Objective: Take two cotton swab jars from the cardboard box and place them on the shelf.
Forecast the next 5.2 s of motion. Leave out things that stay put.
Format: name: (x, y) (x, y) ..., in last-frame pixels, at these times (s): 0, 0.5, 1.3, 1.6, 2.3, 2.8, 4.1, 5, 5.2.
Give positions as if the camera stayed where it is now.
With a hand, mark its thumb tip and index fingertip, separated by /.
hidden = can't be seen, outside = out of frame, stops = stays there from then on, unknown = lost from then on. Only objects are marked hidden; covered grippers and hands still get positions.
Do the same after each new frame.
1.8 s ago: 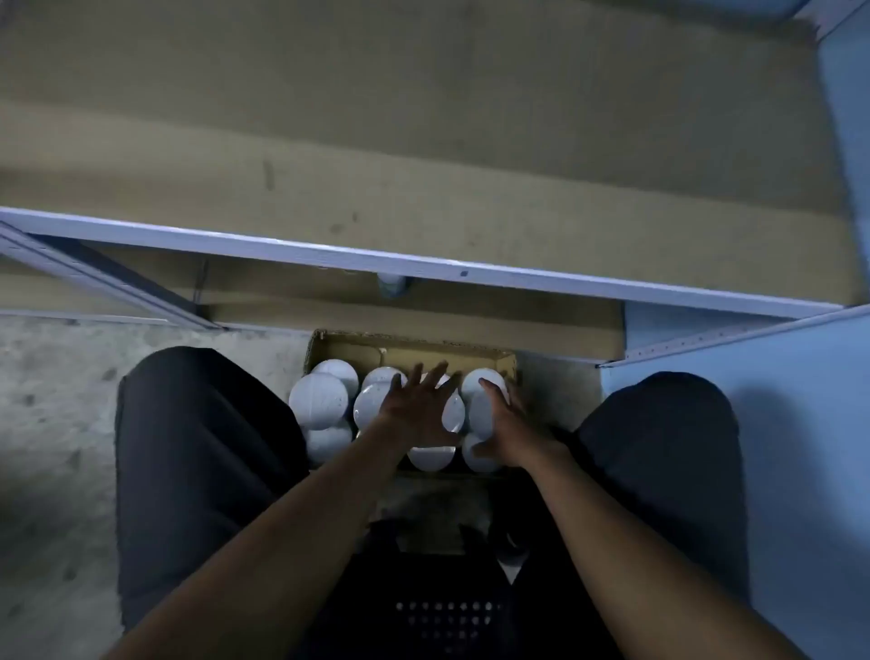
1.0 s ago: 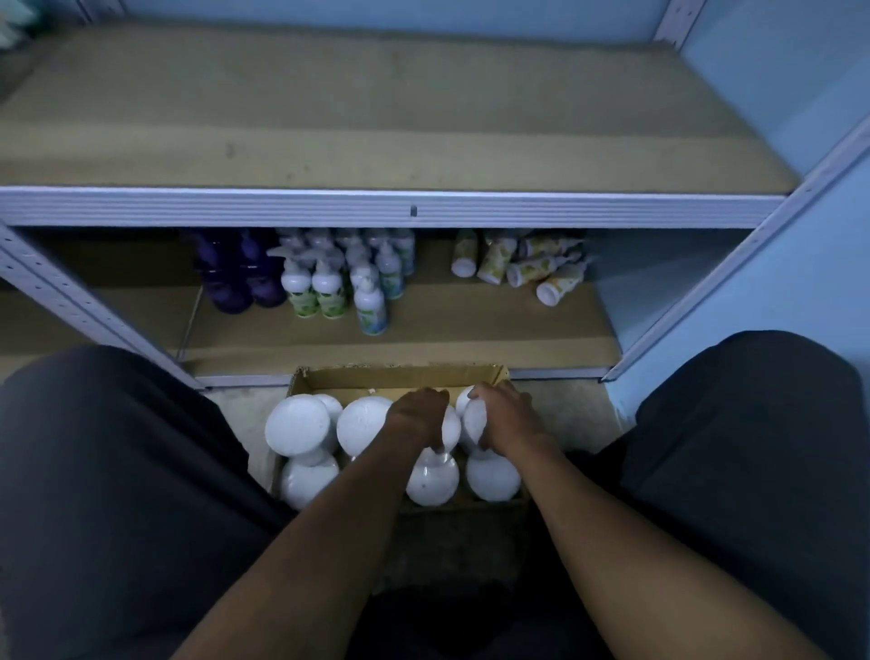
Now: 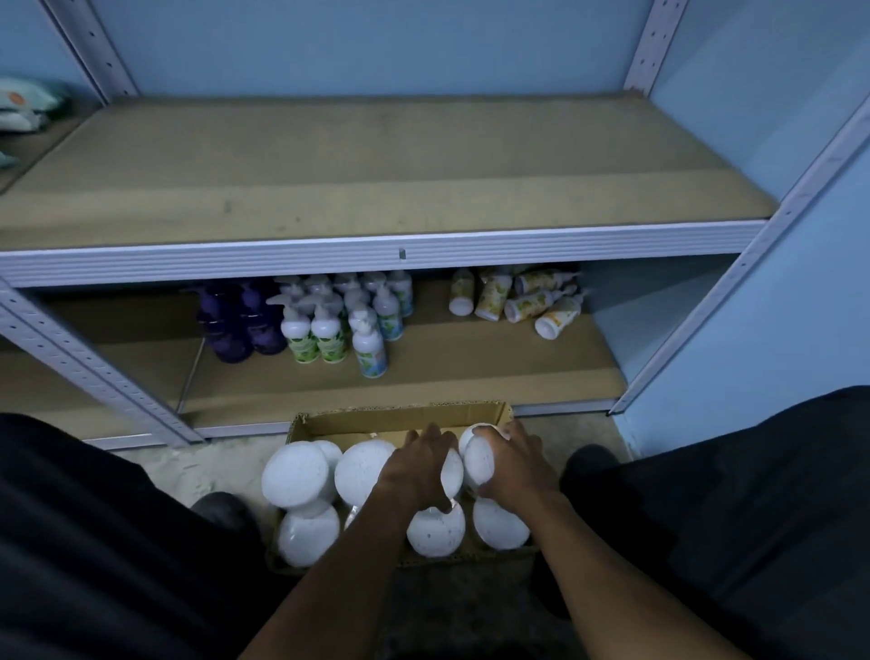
white cotton swab jar: (443, 476) (441, 452) (462, 300) (492, 203) (513, 183) (513, 188) (554, 124) (566, 98) (568, 95)
white cotton swab jar: (483, 463) (496, 443) (556, 307) (591, 211) (597, 182) (586, 183) (613, 117) (622, 94) (622, 89)
left hand: (451, 508)/(451, 443) (463, 468)/(462, 412) (500, 305)/(501, 230) (545, 196)/(540, 117) (563, 154)/(561, 100) (551, 167)/(557, 115) (585, 96)/(587, 62) (594, 72)/(598, 43) (596, 68)/(599, 40)
right hand: (476, 486)/(475, 429) (492, 462)/(486, 406) (543, 311)/(542, 250) (575, 194)/(586, 146) (580, 155)/(599, 123) (631, 151)/(597, 119) (642, 89)/(618, 67) (641, 67)/(624, 46) (639, 63)/(623, 45)

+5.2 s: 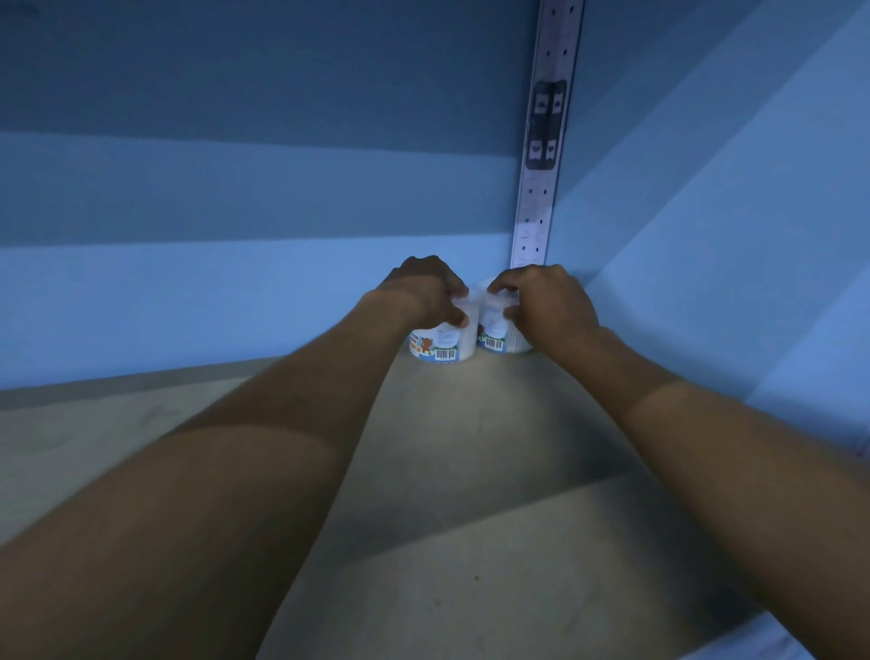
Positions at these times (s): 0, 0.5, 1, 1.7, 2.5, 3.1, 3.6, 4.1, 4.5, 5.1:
left hand: (466, 319)/(462, 286) (463, 309)/(459, 279) (479, 309)/(468, 258) (399, 579)/(388, 409) unknown
right hand: (516, 307)/(491, 289) (514, 307)/(493, 285) (502, 320)/(497, 265) (479, 517)/(457, 395) unknown

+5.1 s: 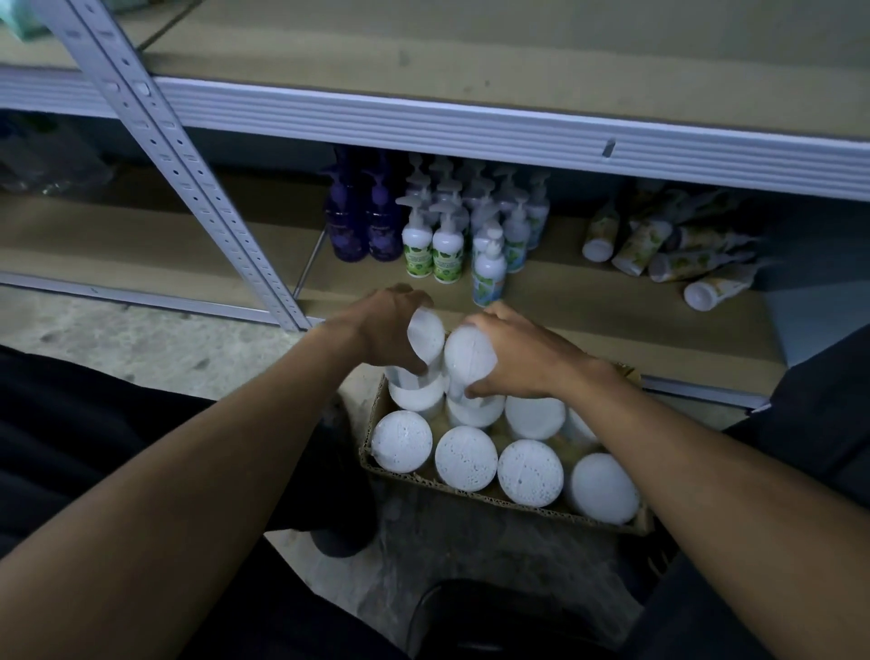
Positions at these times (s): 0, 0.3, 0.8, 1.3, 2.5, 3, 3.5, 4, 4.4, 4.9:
white cotton swab jar: (416, 351) (414, 298) (460, 129) outside outside outside outside outside outside outside
white cotton swab jar: (472, 367) (487, 317) (590, 170) outside (850, 8) (832, 4) outside outside outside outside
left hand: (424, 373)/(428, 304) (430, 323)/(434, 237) (500, 151)/(505, 20) outside (744, 13)/outside outside outside outside outside outside
right hand: (463, 393)/(463, 317) (472, 341)/(469, 261) (564, 176)/(561, 77) outside outside outside outside outside outside outside

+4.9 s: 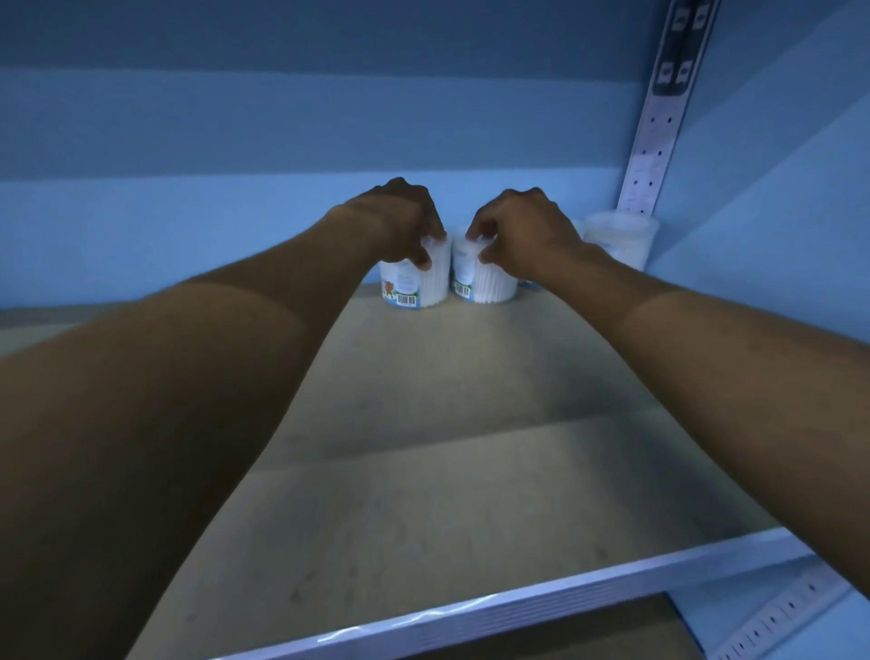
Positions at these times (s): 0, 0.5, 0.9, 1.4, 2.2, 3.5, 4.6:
left hand: (428, 263)/(437, 230) (429, 259)/(440, 226) (442, 259)/(437, 206) (448, 266)/(442, 192) outside/(523, 470) outside outside
right hand: (485, 255)/(470, 234) (484, 249)/(470, 231) (494, 251)/(486, 216) (526, 259)/(514, 208) (612, 586)/(582, 446) outside outside

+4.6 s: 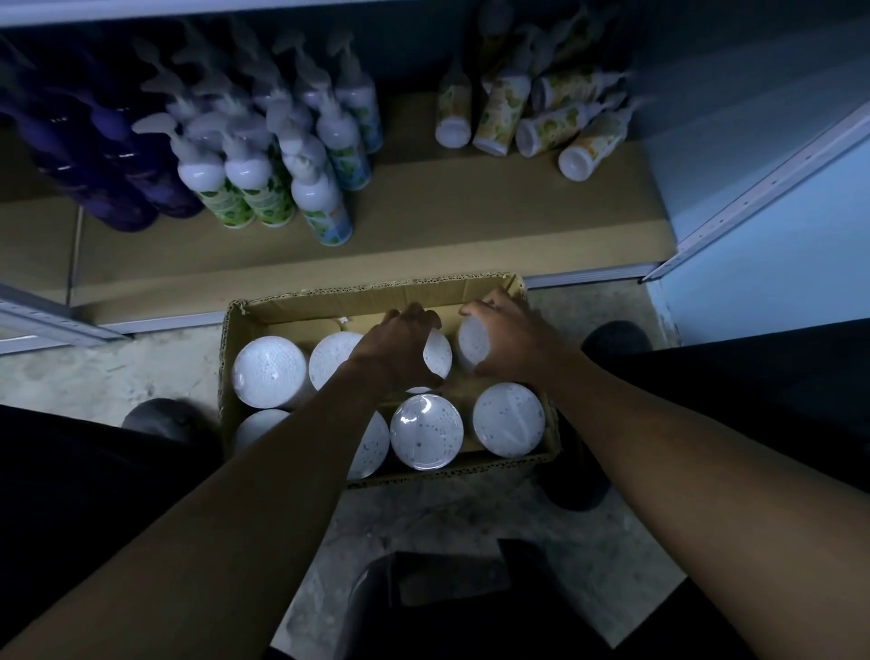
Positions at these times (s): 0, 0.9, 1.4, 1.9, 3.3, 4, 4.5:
white cotton swab jar: (427, 359) (403, 379) (247, 444) hidden hidden hidden hidden
white cotton swab jar: (476, 343) (474, 334) (504, 264) hidden outside outside outside
left hand: (442, 385)/(437, 326) (429, 368)/(426, 291) (404, 305)/(397, 166) unknown
right hand: (466, 371)/(465, 308) (464, 362)/(449, 267) (463, 311)/(438, 135) unknown

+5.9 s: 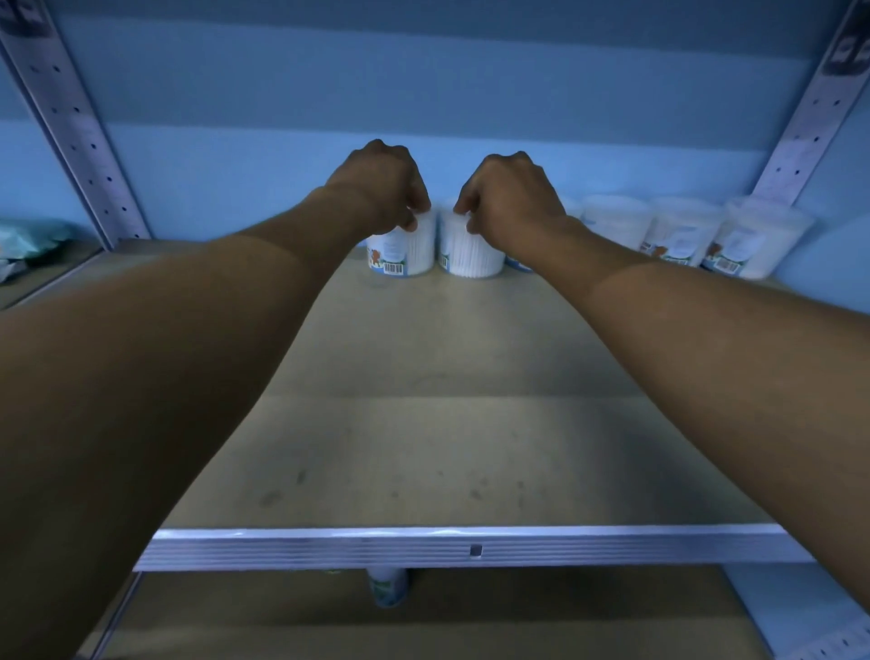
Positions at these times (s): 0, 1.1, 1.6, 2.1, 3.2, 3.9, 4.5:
left hand: (413, 218)/(423, 196) (448, 243)/(448, 198) (512, 344)/(502, 276) outside/(603, 611) outside outside outside
right hand: (481, 215)/(464, 202) (489, 240)/(490, 197) (558, 332)/(554, 273) outside/(623, 563) outside outside outside

